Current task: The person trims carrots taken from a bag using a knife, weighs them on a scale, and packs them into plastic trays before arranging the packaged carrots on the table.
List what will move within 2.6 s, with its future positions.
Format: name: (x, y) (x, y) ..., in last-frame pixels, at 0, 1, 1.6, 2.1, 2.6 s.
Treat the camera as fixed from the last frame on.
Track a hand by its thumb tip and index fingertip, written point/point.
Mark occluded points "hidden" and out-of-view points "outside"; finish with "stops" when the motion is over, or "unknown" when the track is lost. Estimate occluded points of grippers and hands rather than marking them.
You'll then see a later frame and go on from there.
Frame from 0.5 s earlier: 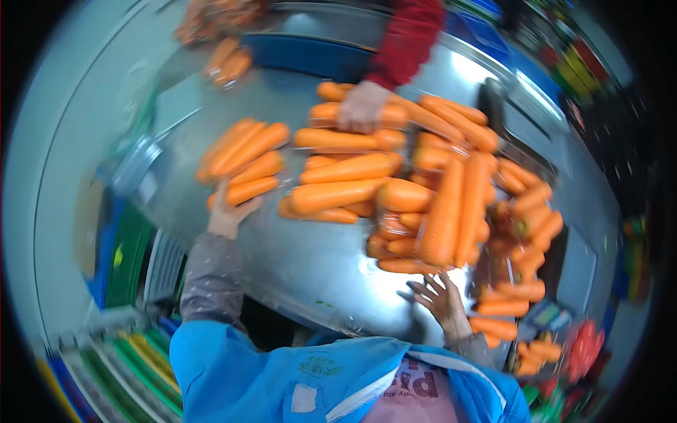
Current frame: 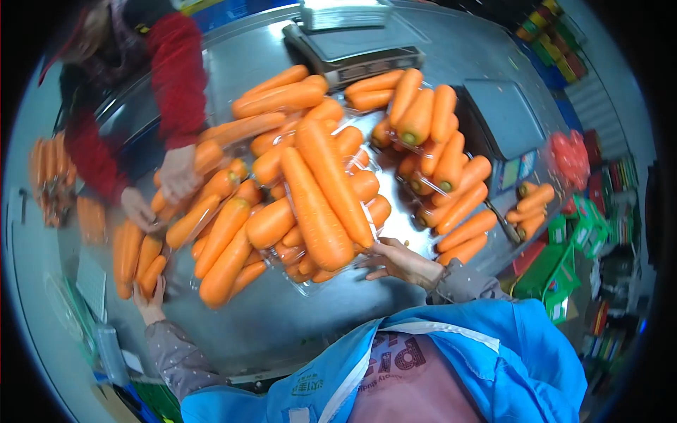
wrapped tray of carrots: (143, 264) (158, 267) hidden hidden hidden
left hand: (133, 280)/(143, 274) (166, 307)/(158, 290) (546, 213)/(538, 198) (563, 255)/(560, 252) (564, 246)/(558, 243)
right hand: (368, 240)/(362, 244) (444, 230)/(460, 232) (529, 265)/(522, 266) (561, 289)/(557, 288) (527, 339)/(521, 343)

